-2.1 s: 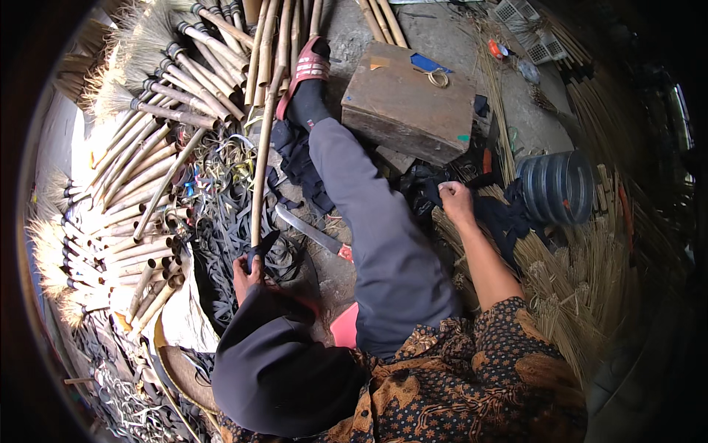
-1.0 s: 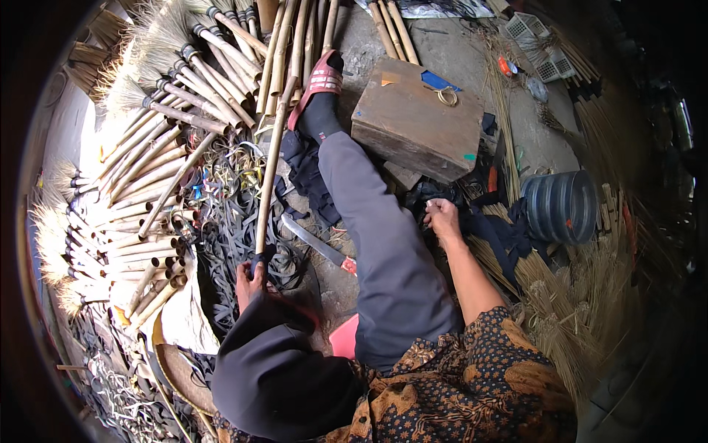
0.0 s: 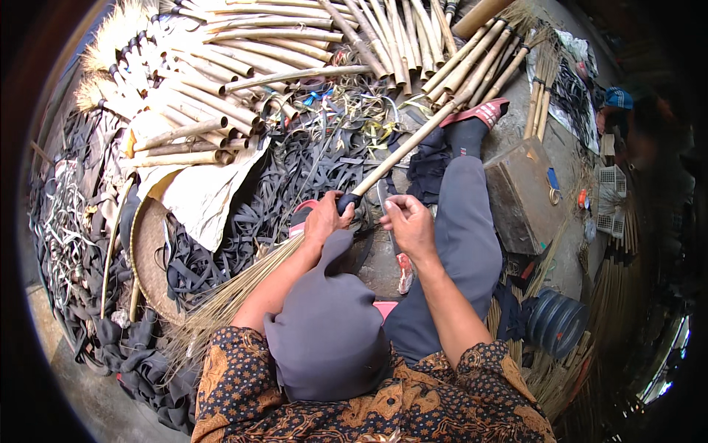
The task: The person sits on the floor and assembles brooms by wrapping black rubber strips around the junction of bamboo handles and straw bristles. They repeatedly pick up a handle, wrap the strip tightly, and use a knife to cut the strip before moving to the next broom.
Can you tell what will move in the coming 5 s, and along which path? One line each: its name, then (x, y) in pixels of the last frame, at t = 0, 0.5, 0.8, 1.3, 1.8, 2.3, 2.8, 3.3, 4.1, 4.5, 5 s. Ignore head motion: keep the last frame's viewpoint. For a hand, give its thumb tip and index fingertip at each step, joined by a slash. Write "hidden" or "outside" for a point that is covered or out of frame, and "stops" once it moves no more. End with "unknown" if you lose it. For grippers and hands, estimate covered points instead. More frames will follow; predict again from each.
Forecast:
long knife with red handle: (388, 216) (390, 220) (391, 222) (392, 226) (390, 217) (359, 216) (357, 217) (372, 205) (402, 219) stops
black rubber strip: (348, 203) (347, 204) (344, 205) (347, 202) (348, 200) (340, 203) (345, 205) (348, 203) (339, 200) (356, 202) (365, 212)
left hand: (351, 207)/(337, 196) (356, 208)/(341, 198) (354, 205)/(346, 194) (347, 204)/(342, 202) (347, 204)/(341, 200) (347, 205)/(342, 201) (351, 221)/(335, 206) (350, 218)/(335, 209) (343, 223)/(334, 201) (355, 223)/(349, 202) (353, 216)/(335, 200)
right hand: (387, 202)/(386, 202) (357, 199)/(361, 199) (354, 200)/(358, 198) (391, 257)/(408, 242) (379, 236)/(385, 250) (364, 240)/(377, 249) (361, 235)/(378, 244) (367, 235)/(382, 239) (380, 223)/(383, 216) (380, 210)/(366, 215) (388, 234)/(386, 243)

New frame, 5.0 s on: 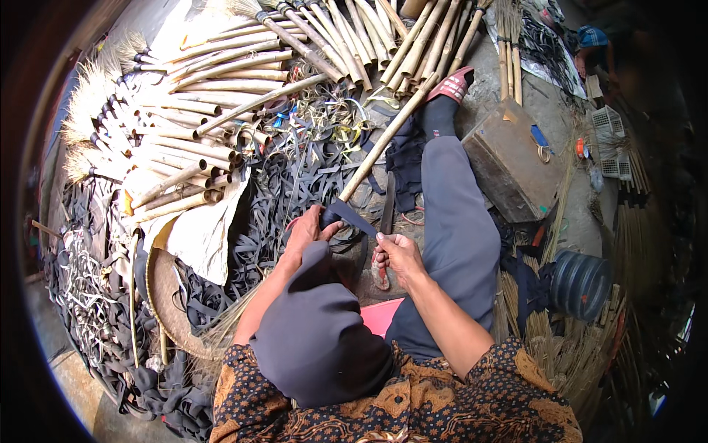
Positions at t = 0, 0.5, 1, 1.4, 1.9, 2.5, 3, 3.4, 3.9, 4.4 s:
straw broom with bamboo handle: (343, 199) (343, 205) (342, 205) (342, 205) (344, 205) (342, 207) (340, 206) (339, 204) (335, 204) (318, 201)
black rubber strip: (351, 217) (347, 219) (347, 220) (343, 219) (345, 220) (337, 221) (332, 218) (329, 216) (325, 214) (308, 211)
left hand: (341, 224)/(321, 212) (334, 226)/(319, 212) (340, 229)/(323, 225) (339, 226)/(320, 216) (339, 227)/(323, 218) (343, 227)/(321, 209) (340, 230)/(327, 215) (336, 218)/(325, 209) (334, 214)/(322, 211) (315, 209)/(303, 206)
right hand: (378, 234)/(379, 243) (370, 232)/(371, 243) (367, 241)/(367, 249) (357, 234)/(357, 242) (359, 232)/(360, 238) (347, 221)/(351, 226) (339, 213)/(342, 219) (338, 212)/(339, 219) (372, 196)/(369, 198) (483, 238)/(483, 240)

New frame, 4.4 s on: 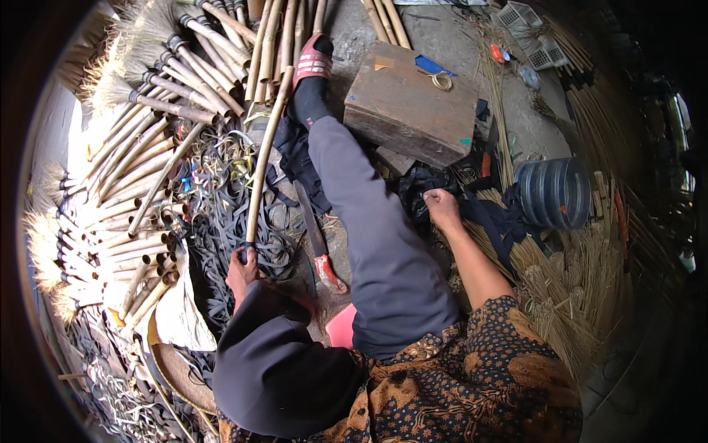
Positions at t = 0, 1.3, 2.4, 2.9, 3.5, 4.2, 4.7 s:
straw broom with bamboo handle: (250, 239) (253, 239) (258, 227) (259, 235) stops
long knife with red handle: (315, 237) (315, 237) (315, 237) (323, 228) (269, 251) (272, 238) (266, 240)
left hand: (250, 249)/(241, 250) (255, 247)/(242, 246) (264, 243)/(256, 241) (262, 246)/(257, 246) (261, 244)/(257, 244) (259, 244)/(256, 244) (265, 242)/(241, 236)
right hand: (424, 195)/(426, 196) (433, 169)/(433, 170) (258, 239)/(256, 228) (321, 254)/(343, 229) (289, 265)/(313, 260) (288, 260)/(310, 253) (286, 259)/(308, 251)

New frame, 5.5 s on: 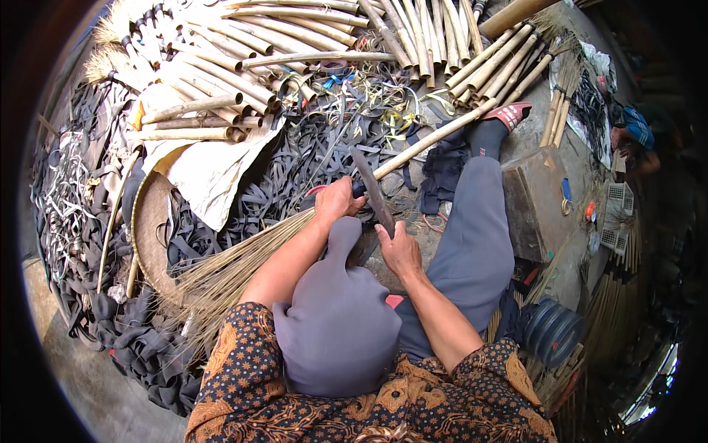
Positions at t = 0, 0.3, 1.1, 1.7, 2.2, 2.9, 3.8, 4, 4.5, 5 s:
straw broom with bamboo handle: (367, 181) (367, 181) (296, 186) (307, 269) (367, 257) (221, 317) (189, 327) (196, 331) (213, 357) (206, 352)
long knife with red handle: (377, 200) (374, 205) (409, 189) (337, 185) (374, 173) (366, 208) (319, 239) (338, 245) (344, 250) (334, 259)
black rubber strip: (357, 188) (355, 188) (270, 200) (264, 289) (332, 271) (179, 332) (153, 341) (160, 345) (175, 371) (169, 365)
left hand: (364, 201)/(348, 190) (365, 201)/(347, 189) (241, 241)/(235, 204) (187, 349)/(193, 301) (350, 368)/(219, 182) (100, 351)/(108, 304) (89, 357)/(92, 325) (90, 360)/(95, 322) (103, 386)/(103, 344) (100, 381)/(103, 339)
right hand: (378, 228)/(396, 233) (378, 229)/(397, 233) (395, 217)/(397, 204) (320, 229)/(338, 191) (347, 205)/(353, 181) (358, 231)/(362, 224) (330, 262)/(338, 259) (337, 256)/(344, 251) (344, 256)/(350, 250) (335, 263)/(341, 257)

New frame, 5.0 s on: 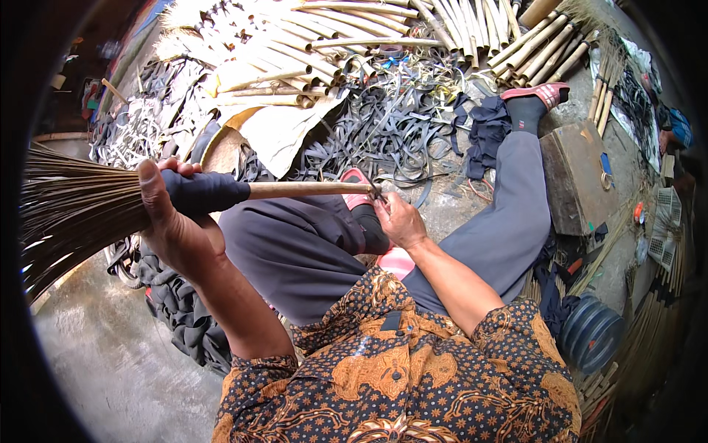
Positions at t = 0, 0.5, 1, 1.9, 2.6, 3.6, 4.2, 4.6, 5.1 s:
straw broom with bamboo handle: (241, 192) (243, 194) (236, 193) (234, 206) (243, 201) (245, 192) (223, 220) (222, 220) (222, 212)
long knife with red handle: (377, 194) (372, 182) (387, 190) (359, 178) (354, 173) (376, 190) (366, 185) (362, 183) (352, 178)
black rubber strip: (206, 193) (208, 196) (199, 196) (201, 212) (208, 207) (208, 199) (190, 227) (188, 229) (188, 219)
left hand: (145, 164)/(161, 164) (148, 168)/(159, 168) (138, 181)/(147, 171) (141, 194)/(147, 194) (149, 185)/(152, 185) (153, 191)/(152, 181) (133, 219)/(139, 212) (132, 230)/(148, 215) (130, 222)/(150, 202)
right hand: (379, 206)/(386, 203) (381, 210)/(387, 211) (389, 205)/(397, 207) (378, 211)/(384, 212) (378, 209)/(384, 206) (385, 203)/(390, 203) (375, 213)/(380, 214) stops

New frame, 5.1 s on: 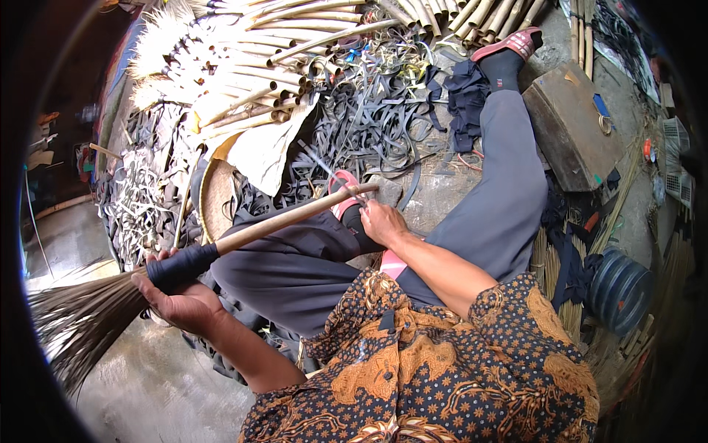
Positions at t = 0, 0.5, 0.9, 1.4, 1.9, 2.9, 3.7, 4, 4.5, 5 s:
straw broom with bamboo handle: (210, 251) (210, 242) (211, 239) (198, 233) (247, 159) (343, 95) (388, 114) stops
long knife with red handle: (341, 181) (333, 180) (360, 179) (411, 141) (404, 139) stops
black rubber strip: (183, 266) (181, 256) (181, 253) (170, 248) (214, 175) (330, 112) (375, 131) (374, 130) (376, 126) (378, 122)
left hand: (134, 282)/(148, 259) (131, 274)/(148, 248) (135, 261)/(147, 244) (125, 263)/(138, 242) (178, 233)/(195, 215) (326, 139)/(315, 122) (368, 165)/(354, 134) (369, 162)/(355, 136) (364, 147)/(355, 133) (369, 146)/(368, 145)
right hand: (366, 210)/(374, 212) (366, 209)/(372, 211) (370, 208)/(377, 209) (393, 177)/(419, 155) (382, 141)/(411, 115) (530, 202)/(530, 203) (481, 39)/(520, 20) (486, 44)/(512, 21) (566, 190)/(568, 191) (385, 142)/(385, 139)

